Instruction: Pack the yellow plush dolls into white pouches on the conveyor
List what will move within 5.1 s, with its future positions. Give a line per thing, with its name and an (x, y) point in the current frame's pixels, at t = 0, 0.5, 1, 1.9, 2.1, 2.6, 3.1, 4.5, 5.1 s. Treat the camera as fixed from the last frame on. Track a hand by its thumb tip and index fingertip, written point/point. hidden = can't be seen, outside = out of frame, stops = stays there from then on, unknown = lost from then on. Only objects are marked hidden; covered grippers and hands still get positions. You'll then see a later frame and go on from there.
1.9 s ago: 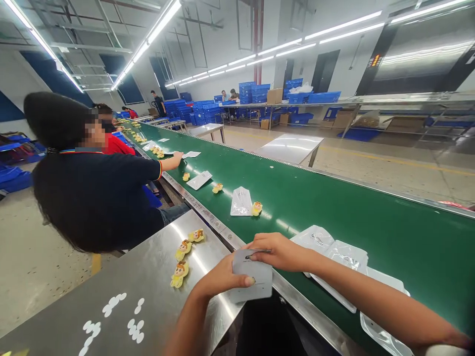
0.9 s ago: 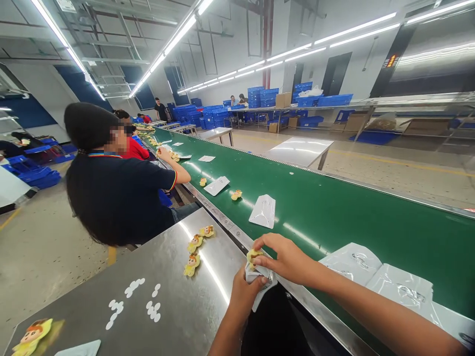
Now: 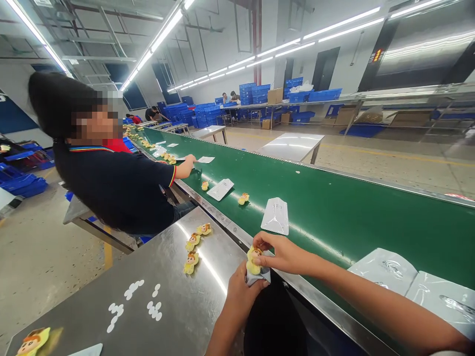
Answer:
white pouch: (258, 275) (260, 267) (258, 270) (311, 227) (311, 227) hidden hidden hidden hidden
yellow plush doll: (255, 260) (270, 245) (254, 249) hidden hidden hidden hidden hidden hidden
yellow plush doll: (243, 199) (243, 199) (243, 199) (273, 219) (271, 219) (225, 239) (228, 237) stops
yellow plush doll: (205, 186) (205, 186) (205, 186) hidden hidden (208, 236) (210, 242) stops
small white discs: (137, 302) (137, 302) (137, 302) (137, 302) (137, 302) (137, 302) (126, 305) (128, 306) (130, 309)
left hand: (265, 281)/(260, 264) (247, 261)/(250, 269) (248, 273)/(242, 265) unknown
right hand: (256, 263)/(254, 250) (267, 255)/(258, 234) (242, 258)/(246, 238) (277, 217)/(272, 211) (266, 224)/(268, 223) (224, 241)/(222, 235) (166, 293)/(156, 287) (144, 302)/(139, 300) (142, 294)/(146, 300)

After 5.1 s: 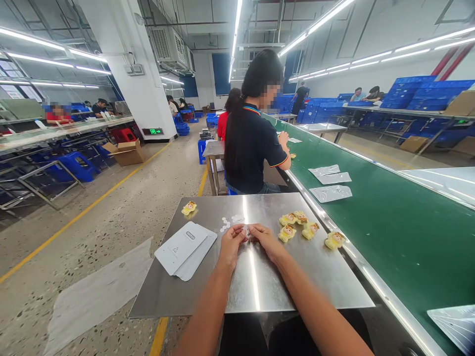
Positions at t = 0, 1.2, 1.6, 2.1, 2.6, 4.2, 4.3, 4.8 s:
left hand: (247, 231)/(245, 226) (241, 234)/(245, 228) (232, 222)/(232, 214) (235, 216)/(237, 219) (237, 221)/(236, 226) (235, 225)/(239, 224) (237, 225)/(240, 227) (231, 230)/(229, 234)
right hand: (249, 227)/(245, 232) (246, 222)/(244, 221) (237, 222)/(239, 221) (242, 221)/(241, 218) (244, 223)/(244, 223) (240, 227)/(238, 221) (241, 228)/(238, 220) (240, 223)/(237, 221)

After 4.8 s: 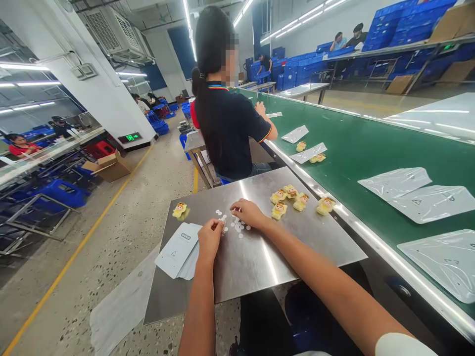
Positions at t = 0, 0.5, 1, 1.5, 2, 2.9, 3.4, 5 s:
small white discs: (235, 223) (230, 225) (229, 226) (231, 226) (223, 229) (231, 226) (235, 224) hidden
white pouch: (309, 152) (309, 152) (309, 152) (309, 152) (309, 152) (309, 152) (309, 152) outside
left hand: (225, 221)/(224, 225) (218, 222)/(219, 214) (219, 226)/(219, 224) (219, 216)/(220, 218) (221, 225)/(225, 231) (216, 217)/(218, 211) (222, 211)/(222, 213) (271, 196)/(267, 192)
right hand: (232, 212)/(229, 211) (224, 220)/(224, 219) (222, 223)/(221, 220) (223, 218)/(221, 216) (226, 231)/(226, 233) (225, 216)/(223, 211) (229, 208)/(226, 204) outside

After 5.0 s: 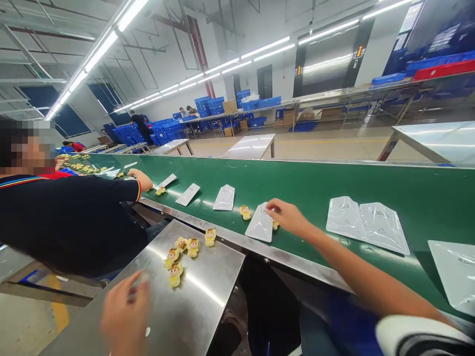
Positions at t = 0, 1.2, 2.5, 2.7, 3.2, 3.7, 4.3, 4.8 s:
small white discs: hidden outside outside outside (124, 348) stops
yellow plush doll: (275, 224) (171, 275) (187, 270) stops
yellow plush doll: (246, 213) (270, 217) (199, 273) stops
white pouch: (261, 223) (286, 242) hidden hidden hidden hidden hidden hidden
white pouch: outside outside outside outside outside outside (205, 322) (192, 310)
yellow plush doll: hidden (143, 219) (143, 219) (143, 219) (143, 219) (143, 219) (143, 219) (196, 211)
left hand: (144, 277)/(144, 271) (183, 289)/(172, 273) outside outside outside outside/(214, 354) (220, 322)/(218, 324) (212, 310)/(212, 313)
right hand: (266, 213)/(263, 211) (271, 226)/(264, 213) outside outside outside (186, 324)/(187, 320) (192, 266)/(193, 266) (200, 215)/(199, 209)

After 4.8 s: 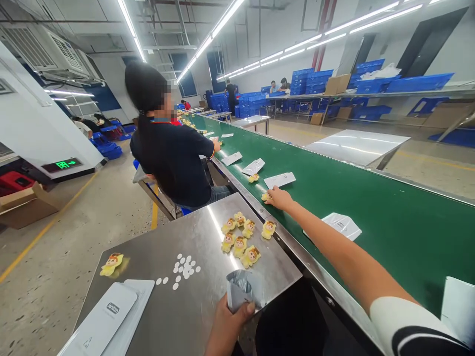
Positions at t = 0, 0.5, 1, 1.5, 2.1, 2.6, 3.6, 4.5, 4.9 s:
white pouch: (240, 291) (253, 315) (267, 298) (285, 275) (285, 275) (285, 275) (285, 275) hidden hidden
yellow plush doll: (266, 197) (247, 302) hidden hidden hidden hidden hidden hidden hidden
white pouch: (100, 321) (100, 321) (100, 321) (89, 331) outside (193, 324) (254, 305) (253, 315) (266, 321)
yellow plush doll: (254, 178) (254, 178) (254, 178) (254, 178) (254, 178) (254, 178) (298, 223) (283, 335) hidden
left hand: (254, 301)/(249, 300) (269, 316)/(266, 305) (161, 301)/(145, 282) (133, 328)/(134, 300) (176, 349)/(182, 338) (203, 321)/(204, 312) (262, 310)/(256, 300) (264, 317)/(258, 314) (280, 329)/(276, 306)
right hand: (265, 202)/(265, 195) (274, 289)/(244, 288) unknown

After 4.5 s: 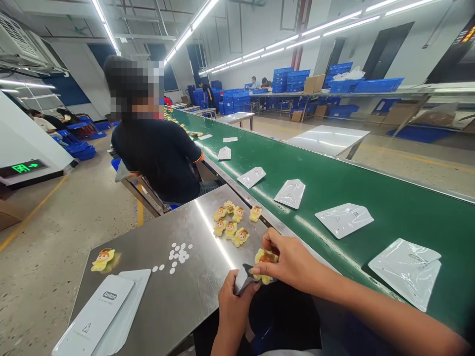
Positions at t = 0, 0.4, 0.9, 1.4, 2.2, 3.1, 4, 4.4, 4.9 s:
yellow plush doll: (240, 236) (240, 236) (240, 236) (240, 236) (240, 236) (240, 236) (236, 242) (235, 265) hidden
white pouch: (245, 280) (255, 279) hidden hidden hidden hidden hidden hidden hidden
white pouch: (94, 316) (94, 316) (92, 315) (93, 318) (160, 347) (185, 299) (231, 286) (236, 288) (268, 246)
left hand: (255, 281)/(249, 280) (267, 286)/(264, 271) (132, 294)/(107, 288) (128, 305)/(122, 291) outside/(163, 320) (195, 298)/(195, 295) (239, 292)/(237, 288) (243, 294)/(240, 288) (190, 295)/(178, 268)
right hand: (253, 269)/(267, 252) (255, 307)/(259, 295) unknown

